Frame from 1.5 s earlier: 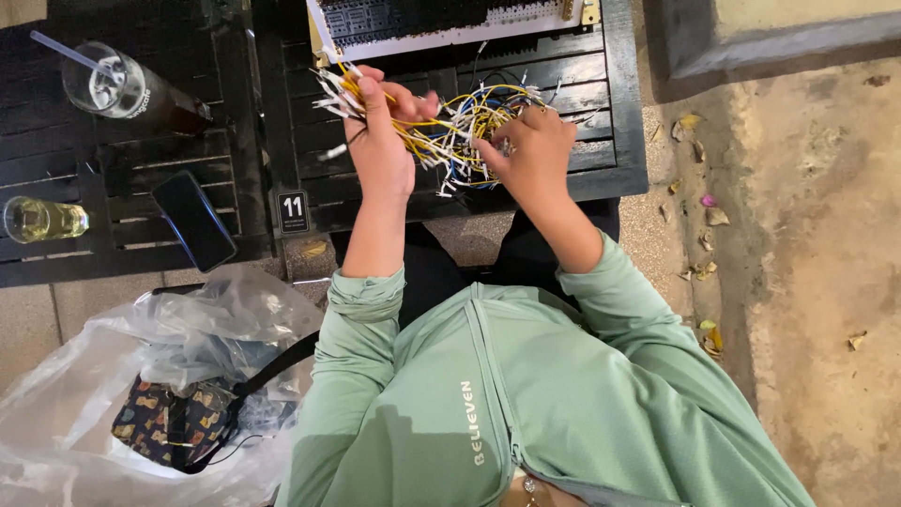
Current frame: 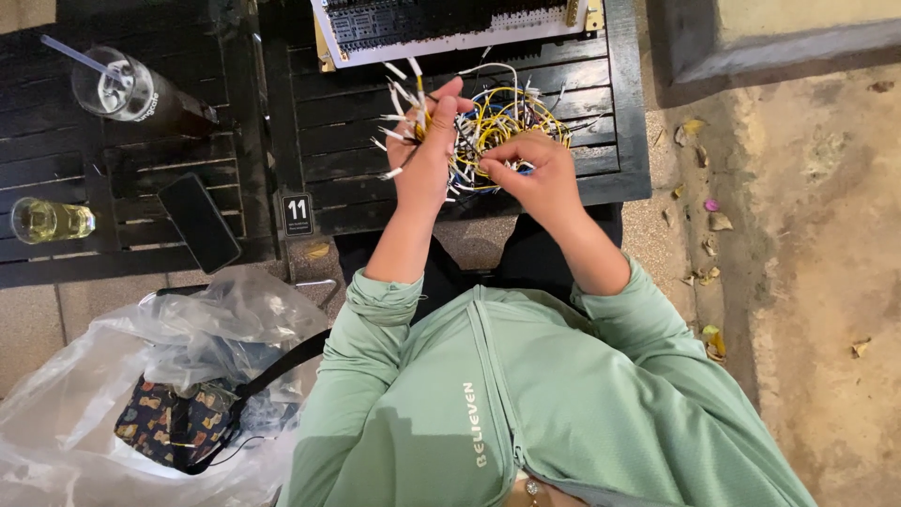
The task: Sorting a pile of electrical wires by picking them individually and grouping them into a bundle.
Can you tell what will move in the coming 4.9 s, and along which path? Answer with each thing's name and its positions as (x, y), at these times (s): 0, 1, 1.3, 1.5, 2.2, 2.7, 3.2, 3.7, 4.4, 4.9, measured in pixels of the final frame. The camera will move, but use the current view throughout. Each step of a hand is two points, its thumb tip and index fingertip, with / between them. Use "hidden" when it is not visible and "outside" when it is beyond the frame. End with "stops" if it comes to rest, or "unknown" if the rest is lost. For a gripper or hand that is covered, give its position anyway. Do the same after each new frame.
bundle of white-tipped wires: (425, 127) (437, 141) (428, 138) (410, 134) (377, 128) (417, 130) (413, 122) (358, 124) (387, 132) (389, 138)
short white wire: (501, 66) (501, 66) (501, 66) (501, 66) (501, 66) (445, 65) (430, 103) hidden hidden hidden
short black wire: (480, 65) (480, 65) (480, 65) (480, 65) (480, 65) (480, 65) (480, 65) (472, 58) (464, 51) (463, 50)
left hand: (450, 100)/(460, 85) (470, 114)/(476, 110) (453, 107)/(459, 100) (428, 98)/(433, 104) (363, 90)/(388, 83) (423, 91)/(436, 79) (444, 101)/(438, 110) (370, 95)/(391, 111) (408, 99)/(415, 93) (398, 102)/(417, 94)
right hand: (483, 162)/(487, 164) (487, 178)/(488, 174) (490, 179)/(493, 177) (485, 182)/(490, 185) (509, 57)/(522, 48) (481, 74)/(476, 83) (460, 123)/(465, 136) (474, 56)/(477, 66) (458, 66)/(464, 69) (458, 66)/(471, 82)

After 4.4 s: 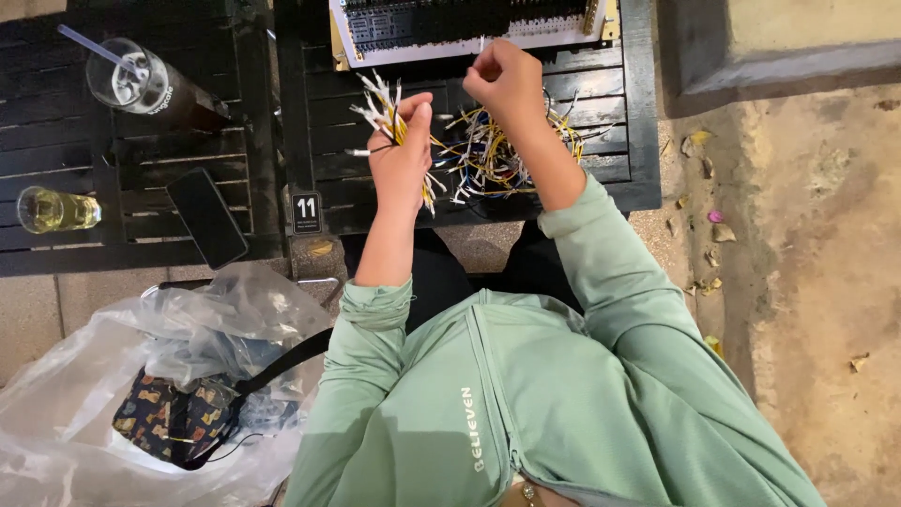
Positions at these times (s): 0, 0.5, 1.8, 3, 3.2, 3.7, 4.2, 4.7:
bundle of white-tipped wires: (401, 138) (403, 143) (421, 174) (424, 142) (449, 144) (440, 138) (366, 125) (374, 138)
short black wire: (480, 59) (477, 57) (470, 150) hidden hidden hidden hidden hidden
long yellow wire: hidden hidden hidden (546, 116) (542, 104) (510, 78) (447, 136) (465, 217)
left hand: (424, 106)/(432, 101) (413, 109)/(432, 101) (466, 141)/(462, 150) (437, 106)/(459, 105) (468, 114)/(488, 112) (457, 97)/(477, 91) (365, 80)/(380, 62) (373, 104)/(394, 101)
right hand: (473, 74)/(479, 78) (471, 73)/(484, 89) (483, 153)/(473, 162) (517, 109)/(527, 128) (537, 93)/(534, 104) (499, 155)/(496, 161) (548, 195)/(549, 201) (540, 244)/(534, 236)

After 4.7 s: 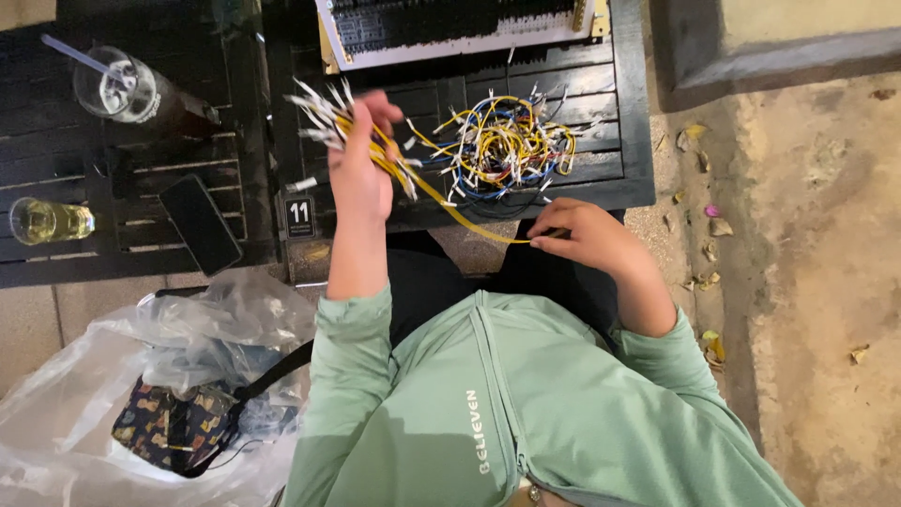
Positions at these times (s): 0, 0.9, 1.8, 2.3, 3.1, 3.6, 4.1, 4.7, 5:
bundle of white-tipped wires: (363, 141) (444, 152) (425, 153) (424, 153) (422, 155) (431, 144) (425, 149) (419, 170) (397, 164)
long yellow wire: (458, 218) (534, 243) (512, 223) (521, 224) (527, 221) (511, 220) (505, 216) (514, 219) (518, 221)
short yellow wire: hidden (499, 80) (499, 80) (499, 80) (487, 64) (442, 127) hidden hidden hidden
left hand: (362, 107)/(382, 104) (459, 116)/(473, 105) (451, 123)/(459, 119) (429, 119)/(450, 125) (442, 123)/(453, 107) (474, 115)/(474, 113) (457, 125)/(466, 118) (464, 144)/(470, 137) (411, 133)/(433, 134)
right hand: (535, 244)/(529, 236) (497, 137)/(496, 133) (487, 178)/(489, 163) (479, 178)/(486, 153) (489, 71)/(486, 86) (476, 151)/(474, 147) (482, 181)/(485, 175) (482, 204)/(485, 196) (513, 149)/(513, 140)

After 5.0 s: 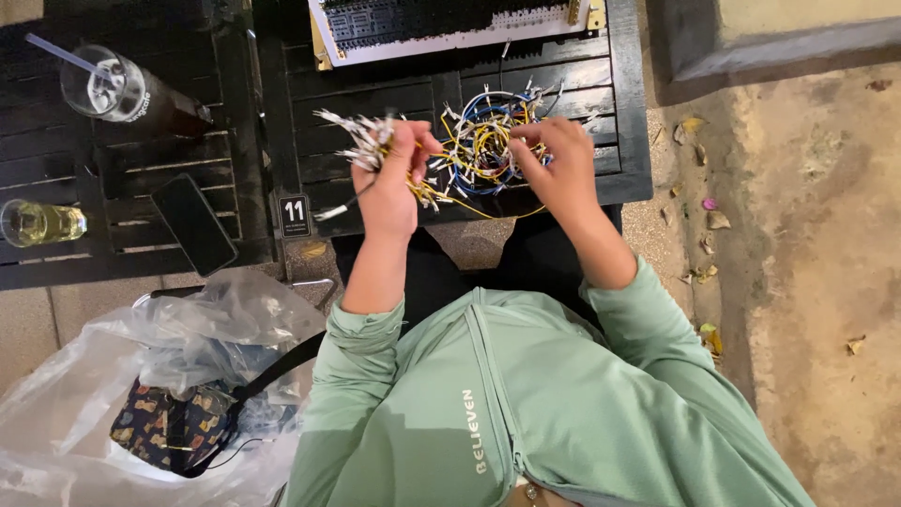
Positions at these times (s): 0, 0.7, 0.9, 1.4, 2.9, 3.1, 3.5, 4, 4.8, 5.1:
bundle of white-tipped wires: (390, 161) (432, 164) (425, 162) (415, 173) (421, 169) (419, 173) (414, 174) (420, 184) (401, 200) (420, 191)
long yellow wire: (514, 217) (532, 246) (519, 232) (504, 223) (515, 225) (497, 212) hidden hidden (518, 226) (523, 231)
curved white wire: (487, 94) (487, 94) (487, 94) (487, 94) (487, 94) (487, 94) (487, 94) (487, 94) (448, 39) (433, 18)
left hand: (404, 128)/(426, 129) (442, 126)/(462, 118) (456, 131)/(460, 135) (453, 144)/(446, 155) (442, 137)/(441, 140) (468, 150)/(456, 150) (459, 151)/(447, 164) (447, 156)/(449, 165) (392, 160)/(408, 151) (419, 150)/(430, 140)
right hand: (508, 144)/(508, 135) (480, 160)/(486, 152) (479, 171)/(484, 162) (475, 176)/(472, 166) (465, 171)/(462, 169) (466, 172)/(466, 165) (469, 190)/(471, 180) (470, 213)/(474, 200) (474, 124)/(458, 126) (445, 21)/(443, 21)

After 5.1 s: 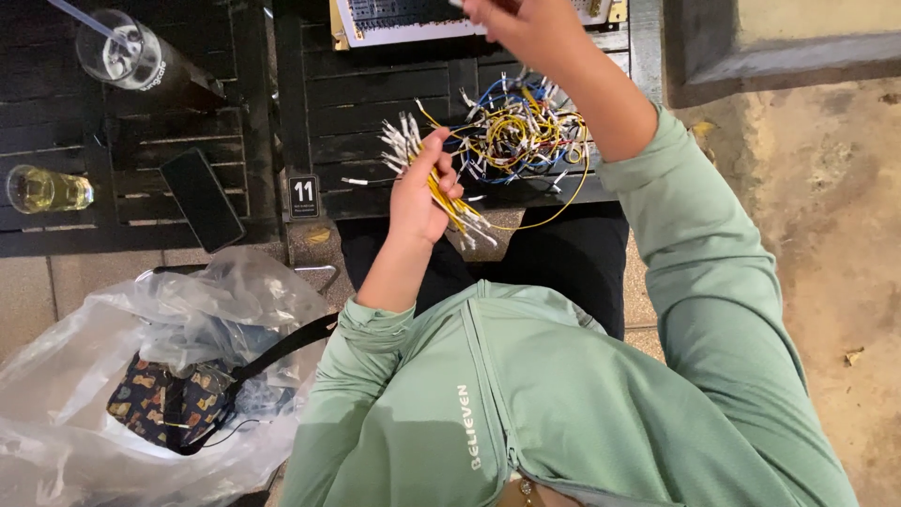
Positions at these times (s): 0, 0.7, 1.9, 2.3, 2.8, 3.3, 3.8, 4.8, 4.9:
bundle of white-tipped wires: (434, 180) (442, 132) (431, 143) (446, 133) (462, 119) (443, 114) (444, 139) (469, 133) (465, 125)
long yellow wire: (535, 225) (542, 198) (544, 198) (544, 204) (542, 203) (537, 199) (583, 188) (553, 209) (553, 208)
curved white wire: (459, 6) (475, 101) hidden hidden hidden hidden hidden hidden hidden
left hand: (436, 140)/(446, 131) (446, 91)/(460, 88) (422, 97)/(421, 86) (469, 93)/(473, 80) (492, 84)/(488, 84) (463, 75)/(464, 75) (436, 94)/(450, 92) (491, 87)/(501, 84) (494, 82)/(500, 82)
right hand: (470, 10)/(468, 11) (494, 112)/(497, 79) (507, 89)/(509, 90) (511, 47)/(493, 34) (504, 95)/(485, 82) (509, 129)/(505, 129) (496, 180)/(498, 172) (514, 94)/(512, 101) (513, 105)/(506, 99)

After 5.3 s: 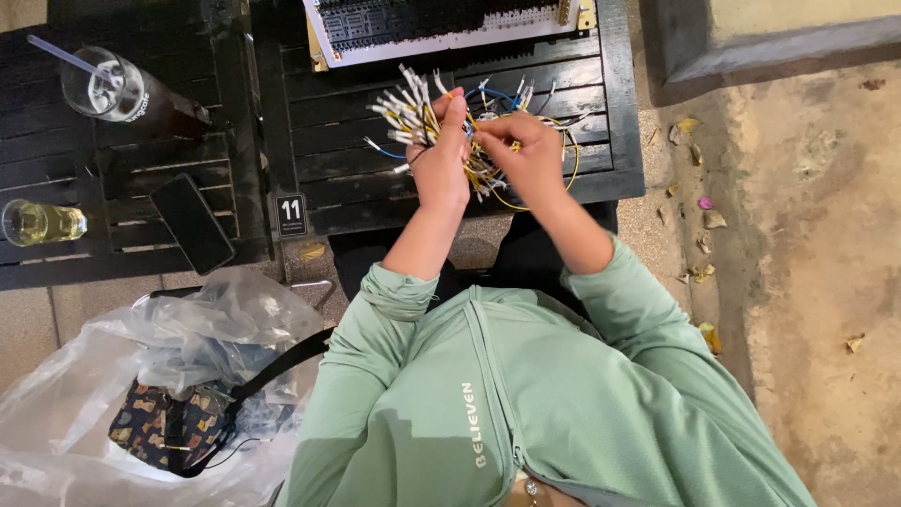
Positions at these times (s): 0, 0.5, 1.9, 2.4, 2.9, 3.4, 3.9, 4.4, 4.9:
bundle of white-tipped wires: (432, 134) (428, 144) (441, 124) (443, 128) (436, 128) (371, 149) (280, 154) (439, 60) (321, 97)
long yellow wire: (521, 208) (567, 190) (530, 203) (525, 208) (572, 176) (519, 140) (460, 100) (476, 56) (456, 62)
left hand: (456, 101)/(460, 96) (437, 111)/(455, 123) (456, 82)/(448, 88) (467, 94)/(463, 99) (466, 107)/(469, 109) (336, 96)/(351, 81) (219, 124)/(225, 115) (484, 95)/(473, 38) (346, 96)/(368, 73)
right hand: (479, 135)/(478, 131) (467, 168)/(471, 157) (473, 113)/(470, 103) (479, 129)/(483, 127) (475, 151)/(478, 142) (478, 229)/(486, 136) (600, 75)/(599, 78) (492, 48)/(498, 54) (537, 45)/(526, 40)

